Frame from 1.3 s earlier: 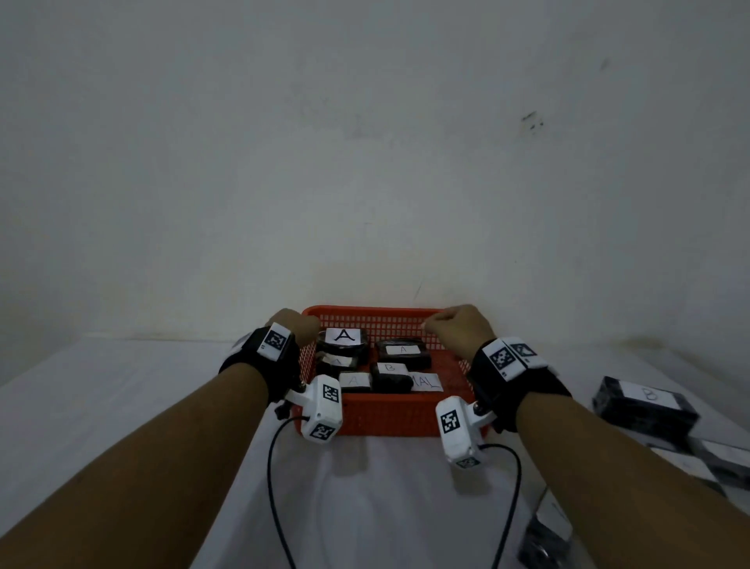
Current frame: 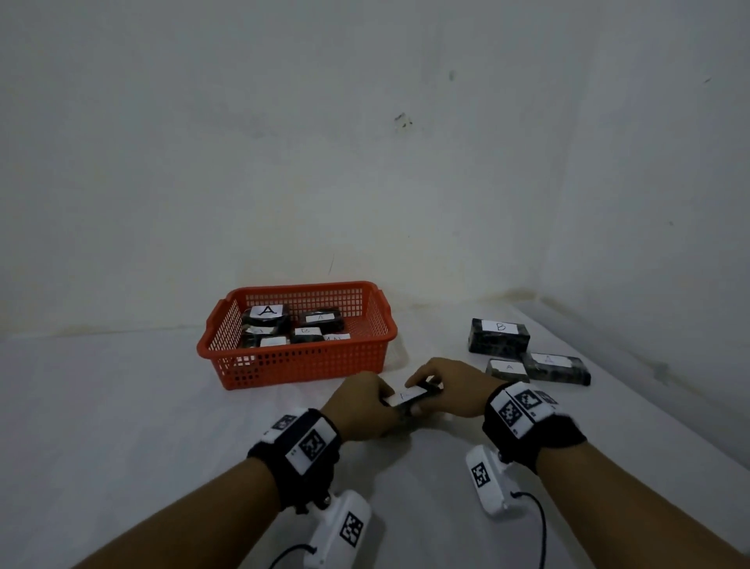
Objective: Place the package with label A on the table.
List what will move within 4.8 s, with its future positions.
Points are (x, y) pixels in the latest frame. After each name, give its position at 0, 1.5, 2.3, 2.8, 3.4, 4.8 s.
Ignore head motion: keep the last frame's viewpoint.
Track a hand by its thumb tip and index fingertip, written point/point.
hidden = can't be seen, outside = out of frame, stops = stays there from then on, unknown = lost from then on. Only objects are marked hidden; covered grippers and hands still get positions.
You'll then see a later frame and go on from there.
long black wrapped package with label A: (411, 398) (302, 362) (298, 360) (299, 354) (296, 359) (295, 361)
left hand: (406, 414)/(397, 417) (274, 361)/(283, 353) (269, 364)/(276, 348) (279, 376)/(274, 340) (260, 356)/(271, 348) (270, 374)/(271, 348)
right hand: (411, 409)/(405, 384) (304, 359)/(308, 350) (307, 366)/(309, 347) (312, 352)/(307, 345) (305, 364)/(305, 346) (303, 364)/(304, 347)

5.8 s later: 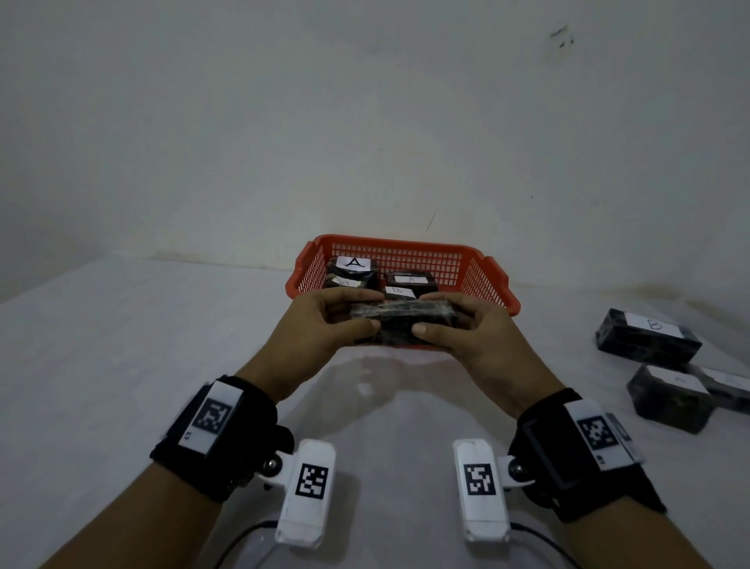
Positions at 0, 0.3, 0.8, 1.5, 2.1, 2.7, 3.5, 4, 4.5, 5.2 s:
long black wrapped package with label A: (401, 321) (397, 316) (405, 303) (408, 315) (407, 325) (409, 323) (408, 312) (413, 326) (393, 306) (429, 310)
left hand: (372, 324)/(382, 299) (372, 328)/(376, 293) (389, 335)/(379, 300) (407, 325)/(419, 303) (404, 324)/(413, 303) (408, 371)/(391, 279) (402, 331)/(396, 278) (406, 318)/(417, 301) (381, 296)/(402, 293) (391, 292)/(401, 286)
right hand: (419, 329)/(422, 301) (433, 301)/(420, 299) (431, 294)/(412, 286) (418, 320)/(401, 300) (414, 338)/(404, 294) (414, 309)/(397, 309) (416, 307)/(398, 307) (410, 311)/(394, 309) (412, 318)/(400, 304) (462, 302)/(452, 306)

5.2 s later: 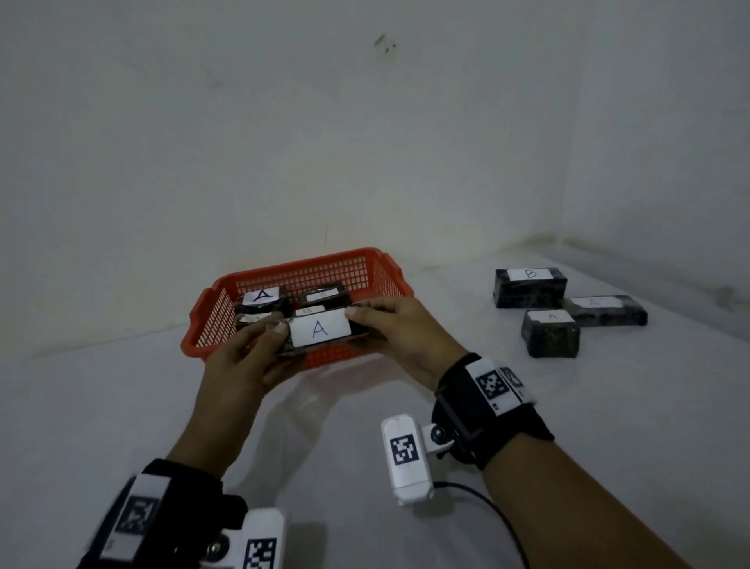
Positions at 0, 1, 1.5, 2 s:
long black wrapped package with label A: (321, 330) (652, 296) (665, 333) (661, 336)
left hand: (275, 327)/(288, 315) (616, 289)/(597, 271) (624, 326)/(619, 333) (624, 325)/(607, 321)
right hand: (349, 312)/(346, 317) (684, 281)/(680, 286) (683, 325)/(702, 332) (679, 331)/(698, 340)

